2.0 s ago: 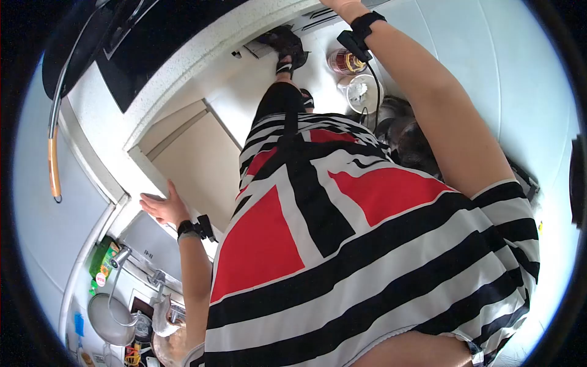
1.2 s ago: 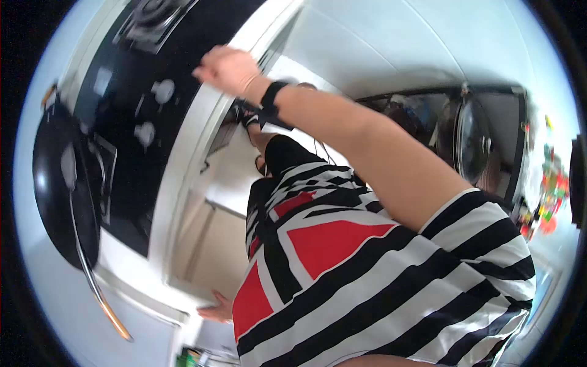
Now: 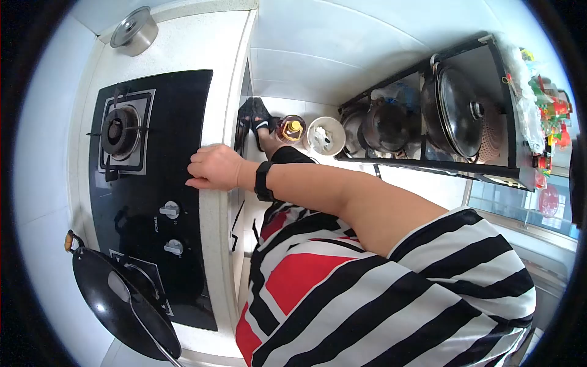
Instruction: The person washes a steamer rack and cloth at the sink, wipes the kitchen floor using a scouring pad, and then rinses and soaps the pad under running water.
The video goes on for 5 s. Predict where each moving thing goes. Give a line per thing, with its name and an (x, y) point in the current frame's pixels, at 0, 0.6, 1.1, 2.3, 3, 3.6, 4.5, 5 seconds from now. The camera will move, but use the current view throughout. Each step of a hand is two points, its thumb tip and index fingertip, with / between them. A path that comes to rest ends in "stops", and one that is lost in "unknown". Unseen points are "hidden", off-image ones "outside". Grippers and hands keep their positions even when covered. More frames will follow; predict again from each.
dark scouring pad: (255, 110) (255, 110) (255, 110) (255, 110) (255, 110) (292, 150) (311, 110) (306, 103)
right hand: (192, 184)/(203, 175) (193, 182)/(202, 175) (194, 180)/(203, 173) (196, 182)/(207, 175) (289, 156)/(294, 164) (281, 164)/(290, 158) (326, 133)/(322, 125) (321, 104)/(322, 107)

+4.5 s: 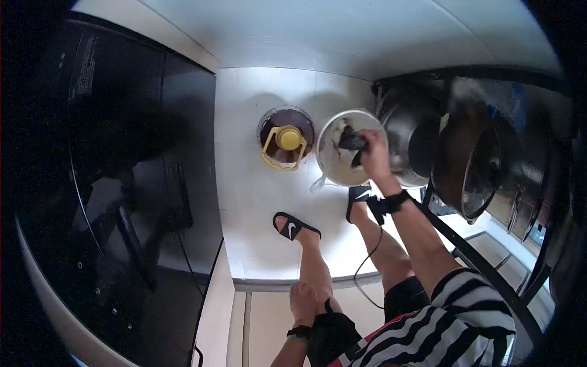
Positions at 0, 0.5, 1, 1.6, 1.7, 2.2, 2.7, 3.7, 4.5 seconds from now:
dark scouring pad: (354, 143) (333, 129) (362, 173) (360, 176) (353, 180) (305, 196) (247, 107) (261, 52) (265, 80)
large oil bottle with yellow cap: (286, 134) (287, 132) (266, 161) (239, 195) (240, 199) (238, 226) (238, 217) stops
white bin with plastic liner: (350, 149) (350, 149) (350, 149) (348, 151) (338, 163) (284, 203) (291, 201) stops
left hand: (313, 287)/(305, 283) (272, 153)/(280, 160) (248, 181)/(260, 190) (217, 225)/(226, 231) (217, 232)/(227, 237) (218, 260)/(226, 268) (245, 237)/(237, 231) (250, 218)/(243, 207) (255, 226)/(244, 214)
right hand: (367, 152)/(362, 134) (372, 101)/(372, 106) (378, 153)/(382, 152) (372, 174)/(376, 172) (366, 180)/(369, 179) (313, 193)/(323, 192) (257, 88)/(258, 77) (278, 47)/(270, 46) (273, 61)/(273, 59)

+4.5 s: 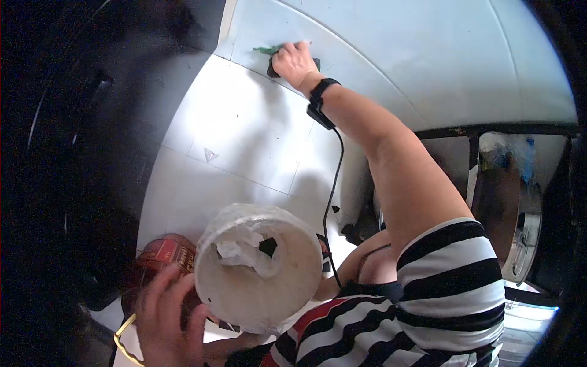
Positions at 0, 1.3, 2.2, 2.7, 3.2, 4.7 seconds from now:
dark scouring pad: (284, 62) (341, 100) (259, 78) (245, 154) (253, 136) (302, 145)
left hand: (209, 314)/(186, 283) (218, 306)/(196, 276) (207, 297)/(197, 271) (214, 291)/(206, 267) (216, 295)/(208, 274) (210, 308)/(204, 286)
right hand: (286, 61)/(286, 59) (343, 102)/(338, 98) (259, 79)/(256, 76) (249, 166)/(242, 152) (257, 152)/(253, 145) (291, 152)/(296, 145)

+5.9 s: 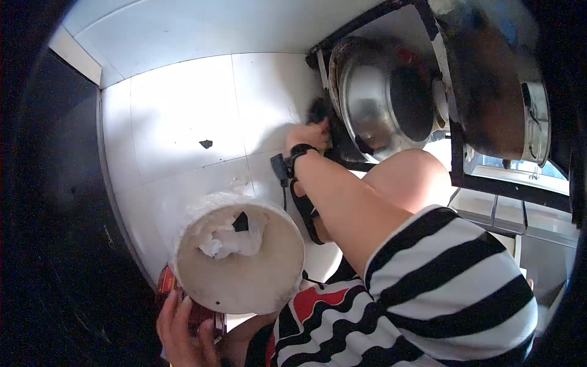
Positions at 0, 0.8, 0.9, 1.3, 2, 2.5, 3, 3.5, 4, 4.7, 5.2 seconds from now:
dark scouring pad: (317, 114) (229, 61) (245, 60) (192, 125) (194, 146) (132, 170) (172, 102) (128, 93) (125, 92) (121, 101) (202, 55)
white bin with plastic liner: (238, 257) (238, 257) (238, 257) (238, 257) (238, 257) (237, 256) (240, 257) (234, 252) (235, 254) (238, 245) (144, 162)
left hand: (208, 324)/(187, 302) (195, 292)/(170, 270) (193, 279)/(166, 255) (195, 238)/(173, 223) (251, 311)/(231, 318) (255, 292)/(246, 287) (267, 297)/(261, 295) (271, 299)/(257, 289) (272, 296)/(256, 289) (264, 297)/(246, 286) (189, 260)/(177, 246)
right hand: (310, 119)/(316, 121) (234, 64)/(230, 58) (242, 62)/(241, 56) (187, 130)/(180, 126) (212, 144)/(196, 148) (142, 181)/(134, 186) (181, 108)/(170, 106) (116, 106)/(116, 98) (132, 94)/(133, 91) (132, 99)/(124, 100) (210, 66)/(201, 61)

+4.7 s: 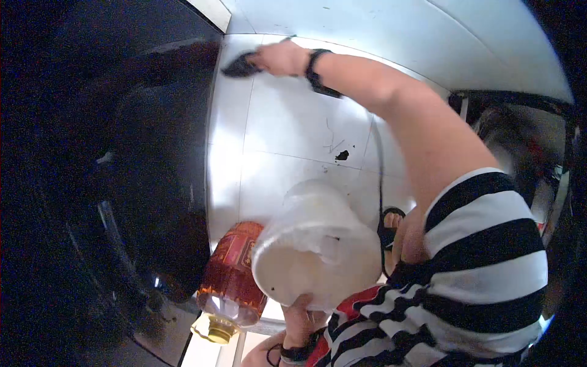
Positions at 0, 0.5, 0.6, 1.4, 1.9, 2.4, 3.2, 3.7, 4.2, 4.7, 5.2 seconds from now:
dark scouring pad: (249, 62) (357, 55) (365, 70) (333, 128) (370, 142) (366, 188) (387, 200) (372, 212) (372, 201) (378, 207) (371, 212)
white bin with plastic liner: (317, 255) (276, 174) (286, 141) (297, 98) (308, 112) stops
small black scrap: (342, 156) (342, 156) (342, 156) (342, 156) (342, 156) (353, 166) (368, 181) hidden hidden hidden hidden
left hand: (312, 304)/(303, 289) (282, 273)/(277, 257) (277, 236)/(277, 224) (278, 116)/(280, 104) (287, 192)/(292, 179) (374, 216)/(360, 212) (379, 221)/(373, 219) (348, 218)/(343, 218) (348, 215)/(340, 214) (356, 200)/(352, 197) (383, 185)/(355, 174)
right hand: (264, 66)/(254, 62) (362, 71)/(353, 60) (359, 84)/(352, 72) (341, 134)/(330, 124) (377, 147)/(368, 139) (376, 174)/(375, 175) (367, 173)/(365, 162) (373, 229)/(374, 223) (381, 124)/(374, 115) (465, 58)/(462, 53) (375, 203)/(384, 187)

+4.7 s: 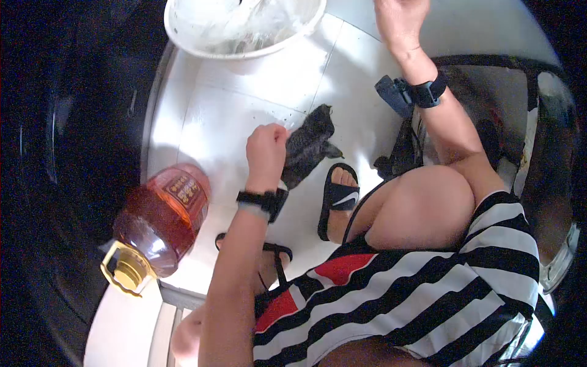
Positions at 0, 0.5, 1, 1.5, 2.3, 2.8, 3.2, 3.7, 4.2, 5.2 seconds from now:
dark scouring pad: (308, 144) (301, 152) (308, 151) (313, 145) (284, 112) (272, 112) (266, 128) (303, 92) (315, 96) (277, 140)
left hand: (284, 134)/(280, 131) (268, 20)/(247, 18) (285, 163)/(272, 155) (303, 167)/(283, 158) (271, 142)/(257, 144) (271, 147)/(255, 145) (270, 157)/(256, 149) (243, 157)/(236, 155) (235, 162)/(231, 159) (242, 166)/(238, 164)
right hand: outside (306, 142)/(316, 128) (334, 127)/(333, 118) (327, 129)/(342, 115) (286, 121)/(295, 87) (280, 140)/(263, 104) (282, 143)/(268, 137) (317, 101)/(305, 90) (324, 110)/(318, 94) (291, 145)/(279, 145)

